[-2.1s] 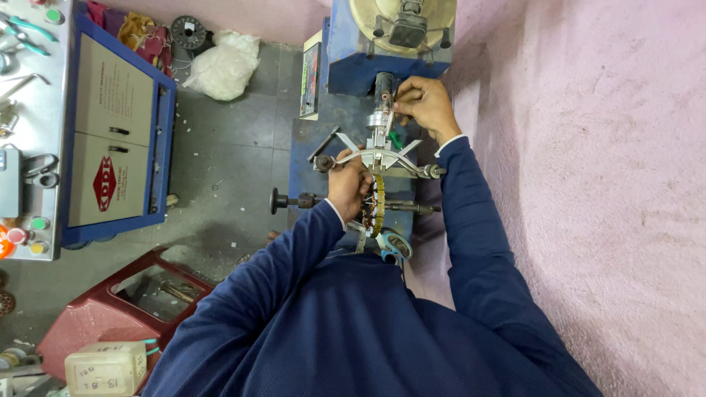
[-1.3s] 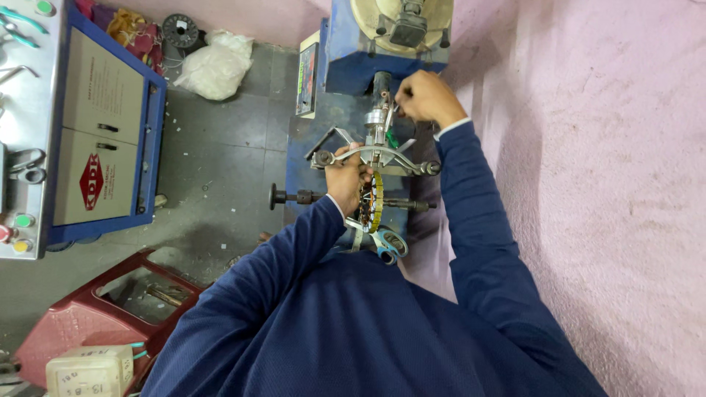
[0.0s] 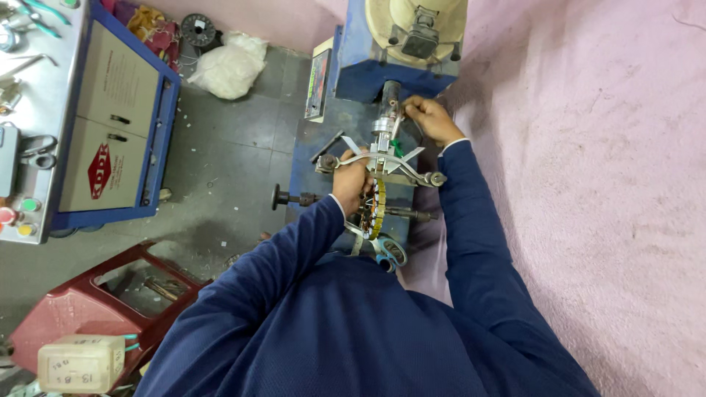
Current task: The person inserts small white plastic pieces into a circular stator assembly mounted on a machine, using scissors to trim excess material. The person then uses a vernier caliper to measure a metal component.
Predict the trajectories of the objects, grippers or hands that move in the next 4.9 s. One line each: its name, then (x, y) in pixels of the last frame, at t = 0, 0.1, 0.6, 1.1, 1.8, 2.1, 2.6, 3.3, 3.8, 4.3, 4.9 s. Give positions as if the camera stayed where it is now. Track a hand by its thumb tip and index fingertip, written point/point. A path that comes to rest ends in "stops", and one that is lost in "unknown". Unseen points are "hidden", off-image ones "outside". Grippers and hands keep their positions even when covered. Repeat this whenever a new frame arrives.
metal winding guide assembly with round base: (381, 144) (380, 142) (380, 142) (380, 142) (381, 142) (381, 141) (382, 142) (382, 142) (382, 143) (428, 125) (233, 203)
angled metal wing plate: (409, 156) (408, 154) (407, 154) (407, 154) (408, 155) (408, 155) (409, 156) (409, 156) (410, 155) (361, 177) (258, 222)
left hand: (370, 157)/(368, 150) (375, 164)/(369, 150) (376, 165)/(368, 148) (377, 164)/(368, 150) (378, 164)/(370, 151) (378, 165)/(370, 151) (378, 165)/(370, 151) (378, 165)/(370, 151) (379, 166)/(368, 154) (387, 182)/(382, 155) (200, 232)/(159, 188)
right hand: (406, 107)/(403, 110) (409, 102)/(407, 104) (401, 118)/(400, 123) (400, 118)/(398, 119) (400, 118)/(400, 121) (400, 117)/(401, 119) (401, 118)/(399, 120) (399, 119)/(399, 124) (408, 118)/(402, 125) (471, 108)/(469, 124) (311, 149)/(313, 175)

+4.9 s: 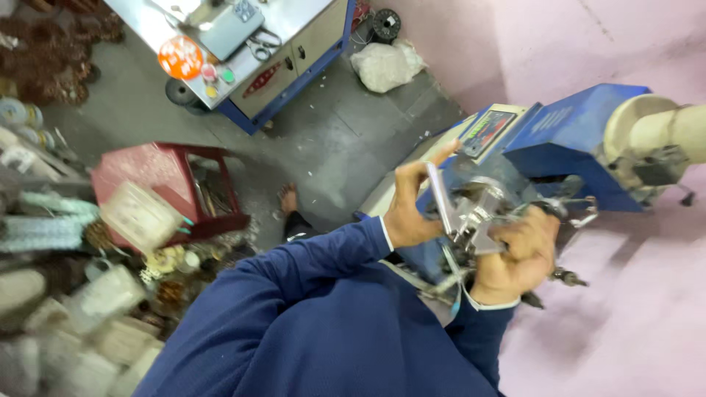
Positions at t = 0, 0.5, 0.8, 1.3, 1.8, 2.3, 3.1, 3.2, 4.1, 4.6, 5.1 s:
metal winding guide assembly with round base: (474, 212) (322, 126) (309, 98) outside outside (372, 71) (298, 45) (293, 40) (274, 17) (272, 17) (267, 21)
angled metal wing plate: (485, 240) (361, 162) (341, 132) (381, 81) (415, 69) (374, 96) (315, 77) (312, 74) (298, 51) (296, 50) (291, 59)
small hex key: hidden (400, 126) hidden hidden hidden hidden (313, 29) (301, 30) (277, 11) (274, 15) (269, 21)
left hand: (467, 222)/(441, 162) (330, 126)/(343, 124) (289, 64)/(324, 89) outside outside (395, 40)/(399, 75) (313, 9)/(322, 41) (309, 7)/(317, 38) outside/(297, 19) outside/(294, 16) outside/(288, 23)
right hand: (562, 219)/(550, 239) (393, 139)/(386, 139) (366, 142)/(361, 113) (385, 55)/(390, 24) (443, 44)/(451, 13) (386, 77)/(398, 59) (303, 31)/(313, 17) (303, 30)/(305, 14) (280, 10)/outside (271, 9)/outside (267, 5)/outside

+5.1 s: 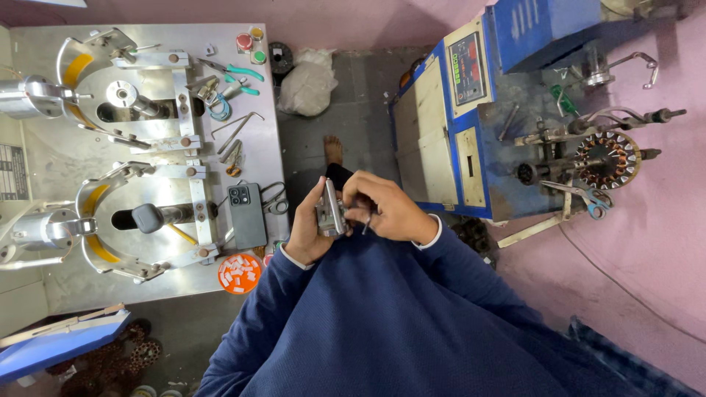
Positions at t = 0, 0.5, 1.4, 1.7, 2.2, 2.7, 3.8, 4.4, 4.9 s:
metal winding guide assembly with round base: (329, 216) (317, 212) (284, 237) (290, 232) (337, 200) (442, 197) (595, 260) (656, 245) (677, 229)
angled metal wing plate: (334, 206) (342, 168) (276, 151) stops
angled metal wing plate: (231, 151) (231, 151) (241, 171) (228, 153) (350, 203) (451, 192) (609, 260) (666, 246) (693, 227)
small hex key: (366, 224) (324, 154) hidden hidden (371, 194) (517, 199) (647, 288) outside outside
left hand: (318, 180)/(341, 199) (294, 190)/(321, 199) (272, 223)/(288, 222) (265, 215)/(294, 215) (313, 164)/(355, 171) (426, 156)/(457, 185) (593, 221)/(605, 247) (654, 233)/(667, 240) (673, 218)/(684, 215)
right hand: (346, 215)/(350, 202) (328, 159)/(333, 149) (235, 163)/(230, 154) (222, 153)/(216, 147) (345, 202)/(340, 185) (480, 205)/(486, 191) (632, 266)/(640, 256) (677, 247)/(692, 242) outside

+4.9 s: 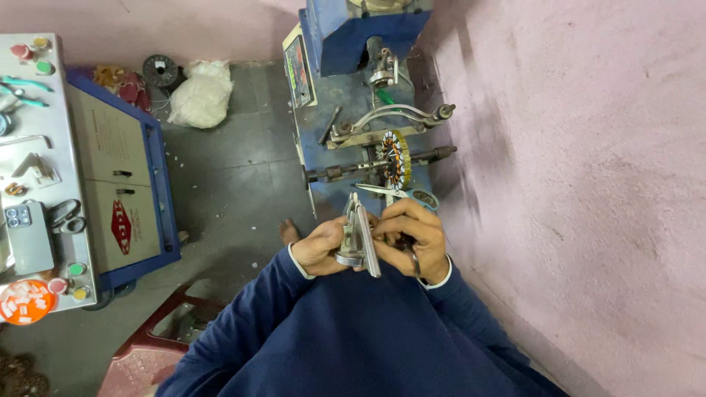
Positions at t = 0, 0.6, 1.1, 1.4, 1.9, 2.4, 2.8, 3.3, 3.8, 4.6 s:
metal winding guide assembly with round base: (351, 243) (358, 229) (355, 224) (352, 225) (350, 225) (362, 208) (378, 187) (380, 187) (382, 193) (377, 182)
angled metal wing plate: (367, 240) (374, 224) (369, 221) (368, 223) (365, 225) (383, 203) (414, 183) (410, 177) (411, 188) (409, 176)
small hex key: (414, 260) (432, 233) (429, 223) (428, 224) (423, 228) (425, 211) hidden hidden hidden hidden
left hand: (331, 231)/(374, 226) (338, 217)/(380, 201) (333, 212)/(375, 196) (331, 216)/(374, 199) (331, 213)/(375, 197) (348, 201)/(370, 188) (391, 189)/(372, 201) (379, 176)/(395, 173) (379, 183)/(396, 178) (384, 183)/(382, 187)
right hand: (368, 241)/(376, 228) (378, 222)/(385, 210) (381, 217)/(378, 204) (378, 219)/(376, 205) (371, 221)/(374, 202) (387, 197)/(386, 187) (411, 175)/(402, 160) (405, 183)/(404, 175) (411, 196)/(407, 184) (403, 180)/(401, 170)

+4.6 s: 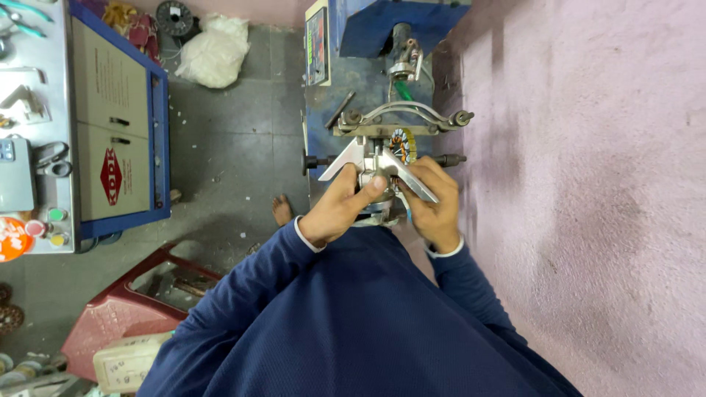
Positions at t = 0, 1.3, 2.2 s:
metal winding guide assembly with round base: (373, 179) (350, 187) (348, 183)
angled metal wing plate: (408, 178) (371, 182) (369, 177)
left hand: (380, 181)/(379, 183) (337, 166)/(366, 181) (336, 166)/(361, 177)
right hand: (400, 181)/(401, 170) (371, 194)/(369, 197) (367, 187)/(366, 192)

